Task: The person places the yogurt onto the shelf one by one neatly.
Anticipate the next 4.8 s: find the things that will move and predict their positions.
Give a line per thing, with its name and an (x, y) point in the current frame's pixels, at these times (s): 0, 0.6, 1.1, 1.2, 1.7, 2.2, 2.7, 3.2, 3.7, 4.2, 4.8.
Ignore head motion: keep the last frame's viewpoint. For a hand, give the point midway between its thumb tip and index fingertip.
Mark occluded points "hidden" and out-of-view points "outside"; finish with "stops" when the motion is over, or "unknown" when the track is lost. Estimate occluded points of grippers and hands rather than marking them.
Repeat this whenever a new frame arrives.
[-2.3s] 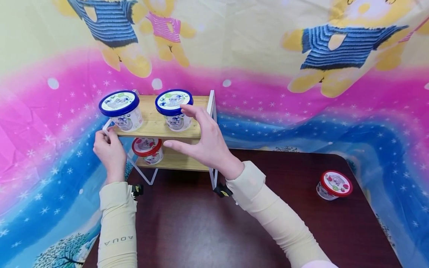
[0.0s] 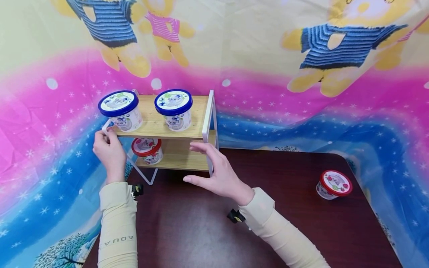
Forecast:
right hand: (190, 162) (195, 165) (201, 167) (203, 167) (212, 166) (223, 164) (232, 162) (242, 161) (253, 158) (262, 157) (277, 154)

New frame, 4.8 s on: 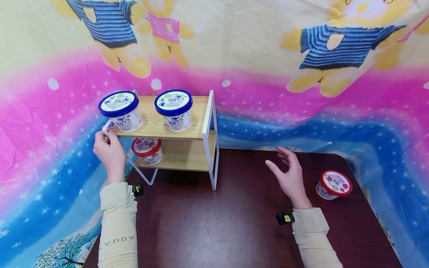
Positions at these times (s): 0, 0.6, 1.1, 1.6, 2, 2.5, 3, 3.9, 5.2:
right hand: (276, 155) (290, 155) (303, 155) (316, 156) (326, 159) (335, 162) (339, 168) (343, 176) (341, 181)

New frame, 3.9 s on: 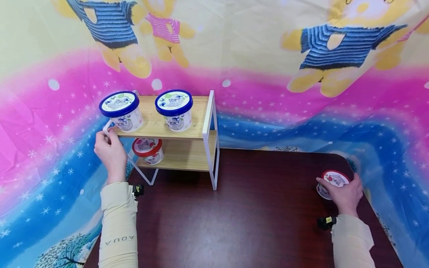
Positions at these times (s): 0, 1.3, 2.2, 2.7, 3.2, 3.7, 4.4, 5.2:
red-lidded yogurt cup: (334, 184) (333, 184) (333, 185) (332, 184) (331, 184) (326, 182) (321, 176) (315, 172)
right hand: (343, 176) (342, 181) (340, 182) (339, 182) (338, 182) (333, 180) (327, 174) (321, 169)

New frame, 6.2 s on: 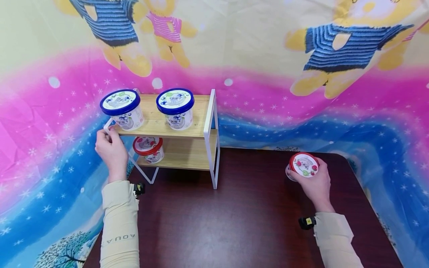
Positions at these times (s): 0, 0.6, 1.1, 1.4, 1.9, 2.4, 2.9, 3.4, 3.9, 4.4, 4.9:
red-lidded yogurt cup: (303, 167) (295, 165) (287, 164) (283, 163) (276, 165) (268, 164) (261, 166) (254, 167) (247, 169) (237, 172) (229, 175)
right hand: (307, 164) (299, 162) (290, 160) (285, 160) (278, 163) (269, 162) (262, 164) (254, 166) (247, 168) (238, 172) (229, 176)

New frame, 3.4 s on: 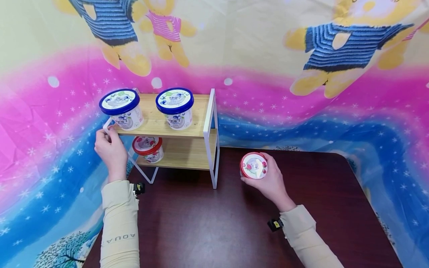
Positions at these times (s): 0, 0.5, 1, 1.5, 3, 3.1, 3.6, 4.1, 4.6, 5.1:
red-lidded yogurt cup: (253, 167) (246, 169) (237, 172) (229, 175) (199, 181) (198, 181) (192, 179) (184, 173) (180, 168) (178, 163)
right hand: (254, 166) (247, 168) (237, 172) (228, 176) (199, 180) (198, 180) (192, 179) (184, 174) (180, 167) (180, 163)

